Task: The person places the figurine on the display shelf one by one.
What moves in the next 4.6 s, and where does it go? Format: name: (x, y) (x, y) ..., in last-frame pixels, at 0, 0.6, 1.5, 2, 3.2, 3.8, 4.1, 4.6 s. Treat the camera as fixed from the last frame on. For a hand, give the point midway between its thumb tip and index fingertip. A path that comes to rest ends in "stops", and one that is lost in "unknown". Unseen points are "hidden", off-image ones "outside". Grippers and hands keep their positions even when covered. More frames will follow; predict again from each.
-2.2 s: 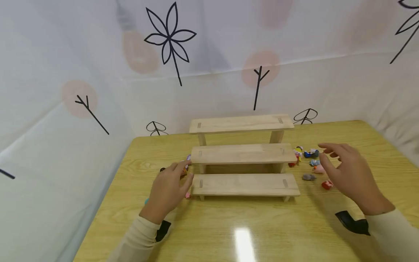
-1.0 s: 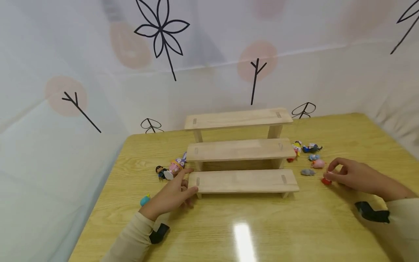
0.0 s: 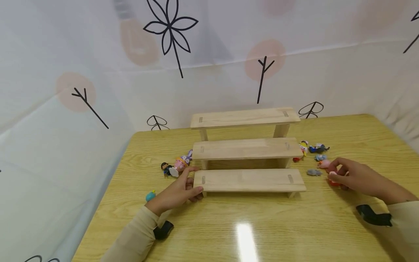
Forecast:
pink Piglet figurine in red: (334, 180) (333, 176) (327, 170) (308, 163) (257, 158) (242, 153) (234, 150) (218, 147)
right hand: (333, 174) (337, 173) (326, 167) (310, 165) (261, 158) (247, 152) (238, 150) (222, 147)

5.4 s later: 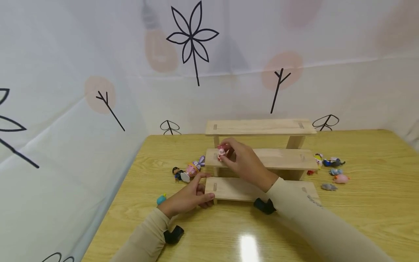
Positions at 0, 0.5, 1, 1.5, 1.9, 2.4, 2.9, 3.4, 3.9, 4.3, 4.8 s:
right hand: (225, 153) (225, 153) (225, 152) (234, 154) (249, 170) (283, 184) (323, 158) (333, 156) (332, 161) (329, 161) (324, 162)

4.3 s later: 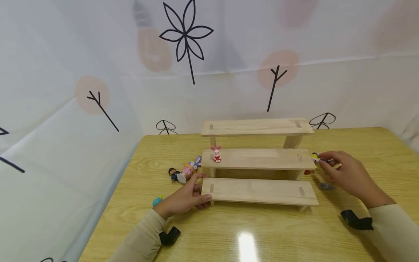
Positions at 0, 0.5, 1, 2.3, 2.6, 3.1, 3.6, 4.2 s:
pink bear figurine with red hat: (314, 161) (314, 161) (314, 164) (315, 171) (314, 172) (313, 173) (318, 160) (320, 151)
right hand: (326, 160) (321, 161) (321, 160) (317, 170) (316, 172) (316, 173) (322, 166) (326, 160)

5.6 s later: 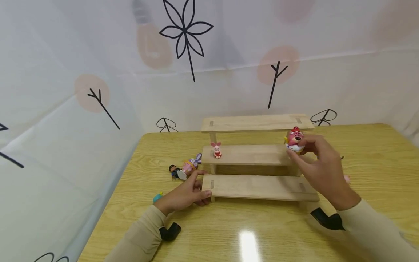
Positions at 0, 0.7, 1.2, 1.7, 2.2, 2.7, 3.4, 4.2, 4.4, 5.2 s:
pink bear figurine with red hat: (295, 140) (267, 139) (256, 138) (245, 138) (240, 141) (240, 144) (236, 146) stops
right hand: (301, 150) (273, 146) (260, 145) (250, 145) (245, 148) (243, 144) (239, 146) (242, 144) (251, 147) (296, 155)

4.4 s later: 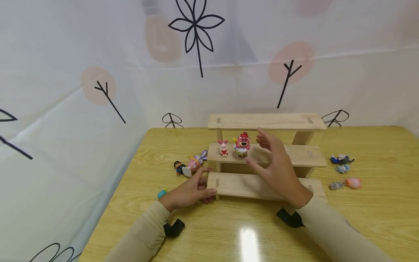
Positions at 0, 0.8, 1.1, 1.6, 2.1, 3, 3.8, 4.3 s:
right hand: (259, 146) (307, 156) (325, 147) (352, 139) (354, 143) (354, 154) (344, 158) (340, 160)

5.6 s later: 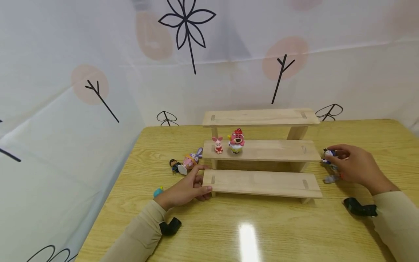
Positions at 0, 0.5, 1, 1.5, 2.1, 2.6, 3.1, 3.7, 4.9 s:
dark blue Kuromi figurine: (329, 156) (329, 146) (330, 139) (324, 138) (303, 144) (275, 143) (260, 144) (256, 147) (256, 146)
right hand: (333, 154) (334, 144) (337, 137) (332, 137) (310, 145) (282, 143) (267, 144) (261, 147) (279, 146)

